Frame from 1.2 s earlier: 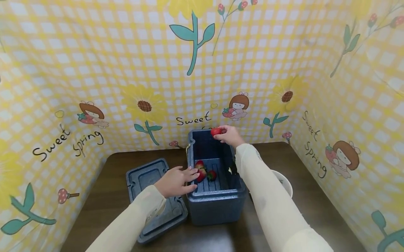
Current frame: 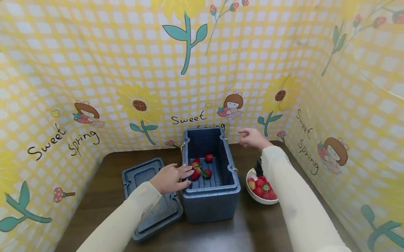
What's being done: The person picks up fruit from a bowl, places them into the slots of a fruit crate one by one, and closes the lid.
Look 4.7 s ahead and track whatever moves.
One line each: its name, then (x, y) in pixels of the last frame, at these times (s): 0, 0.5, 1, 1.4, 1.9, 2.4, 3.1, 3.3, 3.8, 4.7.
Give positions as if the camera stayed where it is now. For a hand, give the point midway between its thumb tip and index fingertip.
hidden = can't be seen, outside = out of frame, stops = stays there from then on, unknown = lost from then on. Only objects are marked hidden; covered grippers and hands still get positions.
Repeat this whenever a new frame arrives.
red and yellow strawberry: (251, 184) (251, 184) (251, 184) (251, 184) (251, 184) (253, 180) (255, 174) (255, 172) (250, 157) (239, 144)
right hand: (231, 138) (258, 172) (252, 183) (249, 181) (243, 184) (243, 181) (245, 175) (246, 172) (242, 157) (232, 143)

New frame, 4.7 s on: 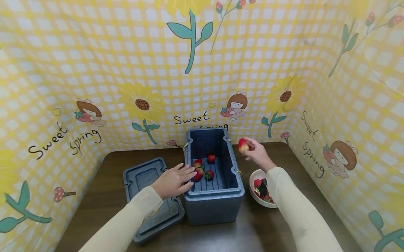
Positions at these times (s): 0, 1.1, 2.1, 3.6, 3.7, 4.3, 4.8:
red and yellow strawberry: (243, 146) (232, 132) (215, 131) (207, 161) stops
right hand: (235, 144) (225, 130) (207, 129) (195, 141) (195, 140) (220, 135) (250, 150)

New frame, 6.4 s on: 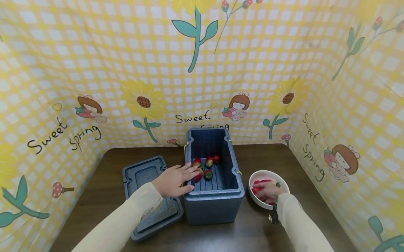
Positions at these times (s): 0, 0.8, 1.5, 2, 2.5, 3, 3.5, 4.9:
red strawberry: (258, 190) (258, 171) (247, 140) (236, 133) (218, 130) (206, 127) (203, 128) (202, 143)
right hand: (247, 191) (247, 172) (237, 140) (226, 134) (209, 131) (197, 129) (194, 129) (194, 144)

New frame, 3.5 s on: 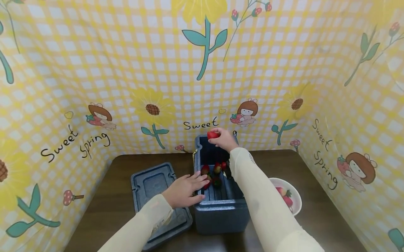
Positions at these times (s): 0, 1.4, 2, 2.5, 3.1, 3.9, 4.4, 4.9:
red strawberry: (213, 135) (212, 150) (210, 151) (212, 163) stops
right hand: (203, 136) (203, 151) (202, 152) (204, 146) (251, 143) (277, 179) (268, 190) (260, 190)

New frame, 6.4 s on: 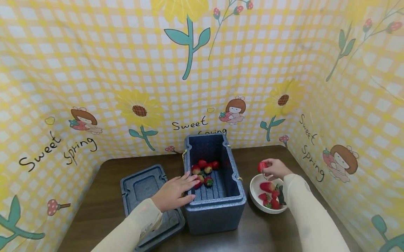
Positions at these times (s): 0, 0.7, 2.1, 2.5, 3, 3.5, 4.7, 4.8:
red strawberry: (263, 167) (262, 148) (217, 133) (206, 132) (206, 138) (204, 148) (200, 157) (200, 157)
right hand: (254, 167) (252, 149) (209, 133) (197, 132) (197, 138) (196, 148) (194, 157) (194, 158)

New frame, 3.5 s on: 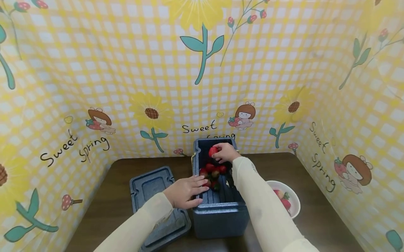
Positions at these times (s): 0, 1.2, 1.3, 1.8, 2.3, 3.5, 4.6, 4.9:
red strawberry: (213, 152) (209, 160) (209, 161) (208, 159) (210, 173) stops
right hand: (205, 152) (202, 160) (202, 161) (202, 159) (214, 148) (286, 192) (271, 208) (263, 207)

